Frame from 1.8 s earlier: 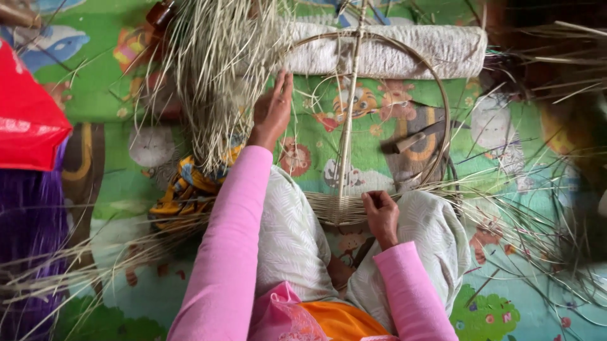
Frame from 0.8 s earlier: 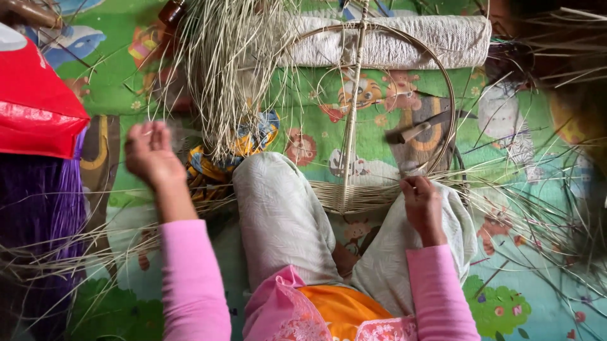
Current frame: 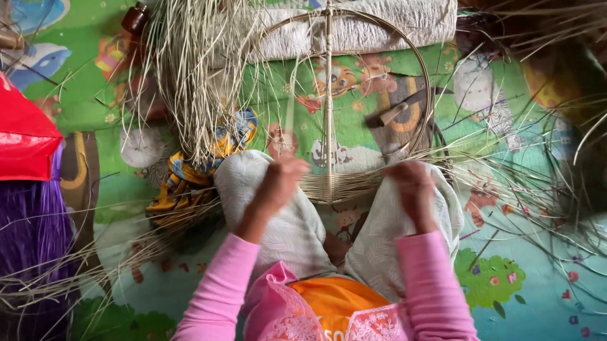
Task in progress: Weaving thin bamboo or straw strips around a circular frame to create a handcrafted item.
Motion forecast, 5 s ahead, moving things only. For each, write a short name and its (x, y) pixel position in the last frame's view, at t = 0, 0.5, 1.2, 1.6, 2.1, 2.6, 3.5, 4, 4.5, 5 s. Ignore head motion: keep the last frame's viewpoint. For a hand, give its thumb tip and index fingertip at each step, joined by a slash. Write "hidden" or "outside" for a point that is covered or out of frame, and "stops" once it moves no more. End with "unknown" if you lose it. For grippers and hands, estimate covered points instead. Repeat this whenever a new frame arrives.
thin pale straw strip: (341, 172) (354, 172) (350, 175) (378, 170) (361, 175) (369, 171) (354, 167) (341, 164) (369, 182) (362, 168)
left hand: (305, 168)/(311, 165) (327, 175)/(331, 174) (342, 183)/(339, 187) (331, 185)/(331, 186) (348, 175)/(349, 174) (331, 165)/(332, 168) (291, 153)/(289, 155) (239, 139)/(238, 140) (357, 189)/(356, 191) (263, 147)/(261, 153)
right hand: (411, 163)/(390, 166) (374, 173)/(372, 162) (360, 170)/(361, 167) (422, 158)/(435, 145) (391, 170)/(387, 175) (430, 168)/(422, 166) (454, 172)/(444, 174) (471, 179)/(461, 181) (393, 171)/(387, 176) (511, 176)/(498, 180)

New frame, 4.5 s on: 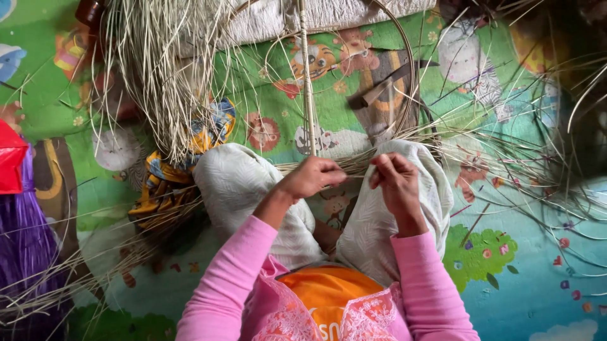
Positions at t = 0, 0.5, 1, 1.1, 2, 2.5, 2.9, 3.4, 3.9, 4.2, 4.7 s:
thin pale straw strip: (358, 168) (352, 153) (384, 167) (390, 157) (335, 157) (339, 148) stops
left hand: (346, 176)/(345, 178) (247, 136)/(245, 143) (340, 160)/(337, 159) (354, 160)/(351, 160) (314, 161)/(311, 162) (317, 170)/(325, 156) (320, 168)/(325, 152) (320, 167)/(326, 151) (323, 163)/(327, 150) (324, 165)/(326, 147) (326, 146)/(325, 148)
right hand: (383, 155)/(377, 160) (507, 152)/(494, 157) (562, 168)/(595, 184) (465, 161)/(469, 154) (348, 153)/(349, 152) (353, 147)/(351, 149) (350, 149)/(345, 150) (342, 150)/(339, 150) stops

